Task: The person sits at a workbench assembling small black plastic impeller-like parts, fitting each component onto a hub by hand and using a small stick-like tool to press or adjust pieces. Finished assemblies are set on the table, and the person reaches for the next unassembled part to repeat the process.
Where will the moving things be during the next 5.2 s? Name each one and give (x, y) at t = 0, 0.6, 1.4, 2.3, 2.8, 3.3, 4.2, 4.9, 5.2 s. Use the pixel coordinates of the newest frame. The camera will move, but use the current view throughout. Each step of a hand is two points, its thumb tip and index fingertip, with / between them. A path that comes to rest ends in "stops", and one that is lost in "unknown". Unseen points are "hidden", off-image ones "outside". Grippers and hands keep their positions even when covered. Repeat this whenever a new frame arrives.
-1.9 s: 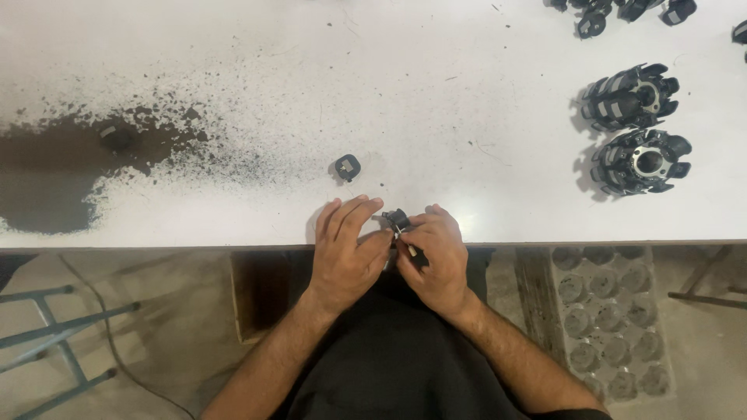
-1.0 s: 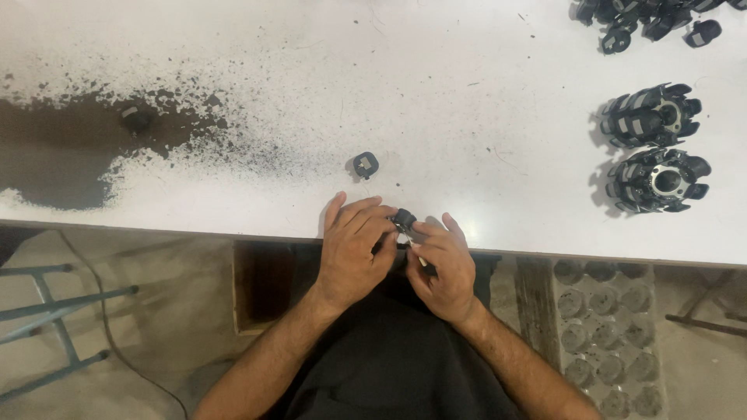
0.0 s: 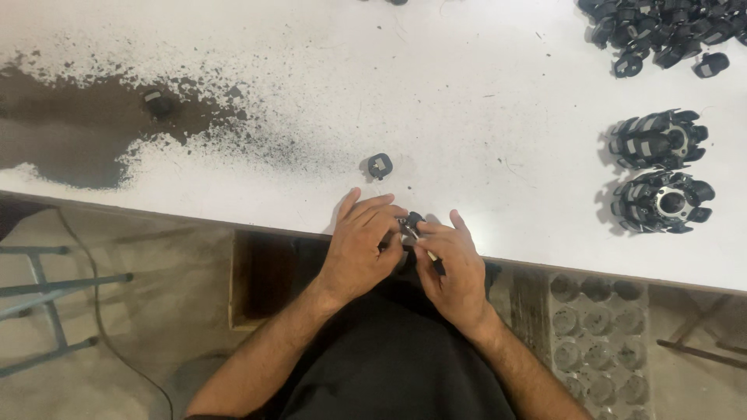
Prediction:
small blade tool with yellowish handle: (428, 252) (418, 208) (418, 213) (425, 261) (487, 214) (435, 208) (435, 256) (427, 261) (427, 263)
small black plastic bobbin part: (411, 223) (407, 230) (405, 235) (413, 235) (489, 174) stops
small black plastic bobbin part: (379, 166) (379, 166) (379, 166) (379, 166) (378, 165) (391, 188) (416, 236) stops
left hand: (397, 237)/(400, 230) (396, 230)/(398, 221) (388, 231)/(383, 227) (398, 240)/(391, 239) (379, 166)/(351, 160) (406, 239)/(429, 219) (405, 246)/(404, 236) (403, 247)/(405, 244) (402, 245)/(402, 238)
right hand: (423, 248)/(423, 242) (404, 245)/(414, 216) (400, 250)/(412, 224) (418, 258)/(419, 252) (486, 224)/(494, 215) (418, 249)/(428, 218) (428, 260)/(440, 252) (418, 258)/(425, 251) (418, 257)/(425, 252)

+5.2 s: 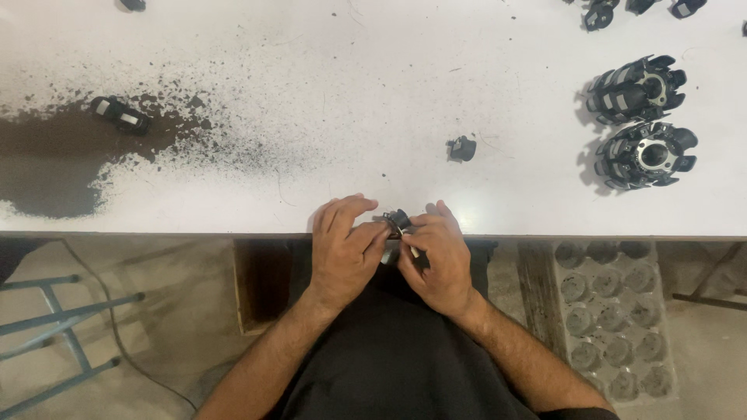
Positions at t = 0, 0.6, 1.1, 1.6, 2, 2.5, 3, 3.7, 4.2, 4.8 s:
small blade tool with yellowish handle: (412, 247) (412, 252) (423, 205) (409, 201) (409, 204) (414, 197) (410, 247) (472, 184) (441, 193) (415, 204)
small black plastic bobbin part: (397, 222) (397, 220) (394, 216) (392, 222) (392, 224) (391, 220) (403, 220) (463, 159) stops
small black plastic bobbin part: (132, 3) (132, 3) (132, 3) (132, 3) (132, 3) (132, 3) (132, 3) (132, 3) (132, 3) (279, 77)
small black plastic bobbin part: hidden hidden hidden (45, 76) (45, 76) (45, 76) (45, 76) (45, 76) (103, 45) hidden
left hand: (385, 233)/(383, 226) (384, 234)/(385, 228) (372, 230)/(381, 199) (378, 232)/(378, 224) (379, 238)/(381, 231) (374, 227)/(368, 224) (385, 233)/(376, 230) (240, 150)/(208, 139) outside (296, 98)/(301, 86)
right hand: (403, 243)/(408, 237) (405, 244)/(407, 243) (420, 231)/(413, 215) (398, 239)/(403, 215) (393, 243)/(400, 219) (402, 236)/(404, 215) (403, 245)/(404, 235) (465, 190)/(474, 180) (439, 200)/(444, 188) (414, 212)/(414, 199)

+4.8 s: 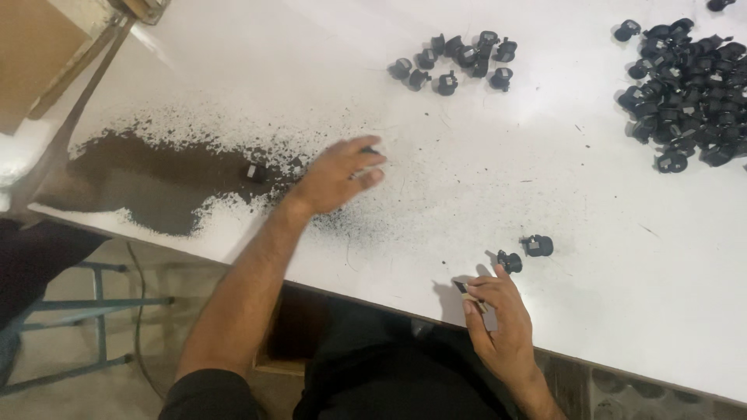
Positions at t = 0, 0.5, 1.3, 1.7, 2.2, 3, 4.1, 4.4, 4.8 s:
small blade tool with yellowish handle: (469, 295) (513, 270) (478, 283) (484, 292) (463, 334) (461, 336) (463, 321) (480, 284) (472, 288)
small black plastic bobbin part: (369, 153) (437, 241) (456, 298) stops
left hand: (383, 177)/(386, 164) (429, 264)/(450, 222) (446, 308)/(456, 278) (439, 310)/(441, 304) (442, 311)/(443, 307) (440, 312)/(440, 309) (439, 308)/(438, 300) (436, 301)/(440, 284) (434, 306)/(437, 298)
right hand: (467, 302)/(470, 291) (515, 286)/(515, 277) (457, 318)/(468, 292) (460, 320)/(471, 304) (458, 330)/(466, 323) (453, 330)/(461, 327) (460, 325)/(460, 321) (454, 318)/(473, 292) (452, 319)/(465, 298)

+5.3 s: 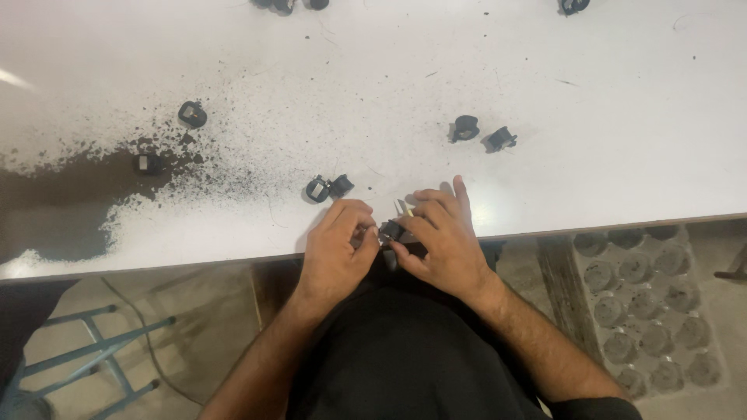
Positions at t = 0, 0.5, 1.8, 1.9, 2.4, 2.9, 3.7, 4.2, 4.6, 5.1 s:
small blade tool with yellowish handle: (405, 210) (410, 254) (421, 207) (427, 199) (409, 208) (409, 210) (419, 211) (417, 213) (423, 240) (409, 246)
small black plastic bobbin part: (390, 230) (393, 231) (447, 163) stops
small black plastic bobbin part: (340, 186) (340, 186) (381, 201) (390, 209) (392, 224) (386, 231) (395, 225) stops
left hand: (374, 230)/(370, 224) (379, 240)/(374, 238) (395, 202)/(378, 193) (406, 207)/(384, 207) (396, 240)/(389, 209) (391, 241)/(393, 232) (386, 237)/(385, 226) (369, 245)/(366, 239) (385, 240)/(378, 224) (385, 238)/(381, 229)
right hand: (396, 247)/(399, 222) (404, 255)/(408, 244) (416, 236)/(417, 215) (402, 244)/(410, 212) (401, 240)/(405, 215) (405, 243)/(404, 218) (402, 240)/(410, 220) (399, 240)/(409, 222) (416, 241)/(418, 228) (404, 244)/(407, 236)

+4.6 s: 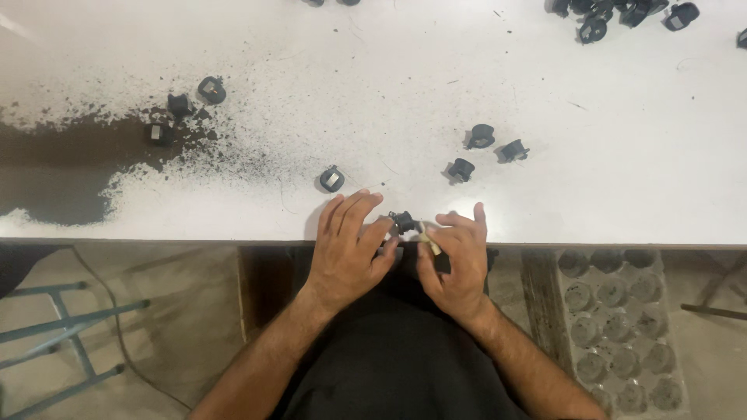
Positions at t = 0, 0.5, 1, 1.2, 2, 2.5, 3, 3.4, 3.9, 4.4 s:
small blade tool with yellowish handle: (430, 241) (414, 247) (413, 248) (412, 248) (408, 246) (427, 200) (418, 206) (416, 208) (416, 205) (425, 203)
right hand: (422, 243)/(427, 229) (409, 245)/(415, 237) (405, 248)/(410, 239) (406, 246)/(410, 239) (407, 244)/(405, 239) (413, 236)/(419, 212) (401, 238)/(412, 216) (399, 242)/(410, 218) (402, 242)/(410, 217) (409, 239)/(415, 214)

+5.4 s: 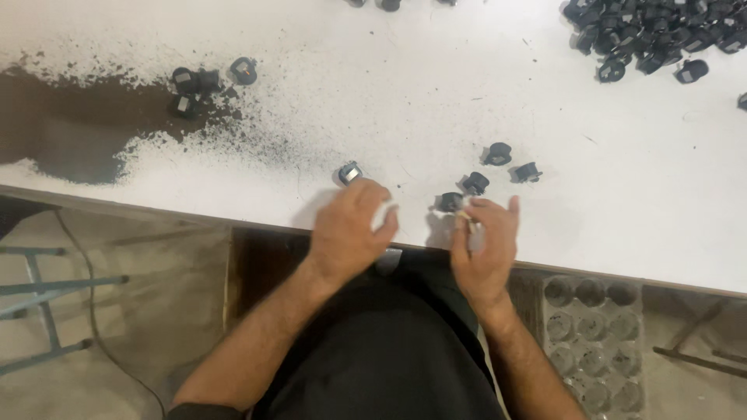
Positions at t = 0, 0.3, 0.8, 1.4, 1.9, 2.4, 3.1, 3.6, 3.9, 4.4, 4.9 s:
small blade tool with yellowish handle: (468, 218) (461, 216) (405, 201) (418, 212) (497, 206) (414, 253) (412, 253) (406, 257) (409, 257) (427, 216) (413, 216)
small black plastic bobbin part: (451, 202) (467, 189) stops
small black plastic bobbin part: (350, 174) (364, 182) (384, 233) (399, 227) stops
left hand: (395, 206)/(387, 198) (372, 189)/(362, 174) (374, 230)/(391, 221) (382, 244)/(385, 236) (387, 246)/(387, 236) (387, 238)/(387, 228) (395, 236)/(393, 232) (386, 237)/(387, 229) (386, 237)/(389, 230) (383, 238)/(392, 198) (384, 232)/(387, 223)
right hand: (462, 222)/(466, 212) (463, 232)/(458, 225) (395, 243)/(399, 212) (399, 242)/(416, 222) (466, 239)/(479, 222) (409, 252)/(413, 244) (405, 251)/(409, 243) (400, 257)/(407, 252) (403, 250)/(405, 247) (421, 243)/(420, 226) (400, 246)/(408, 221)

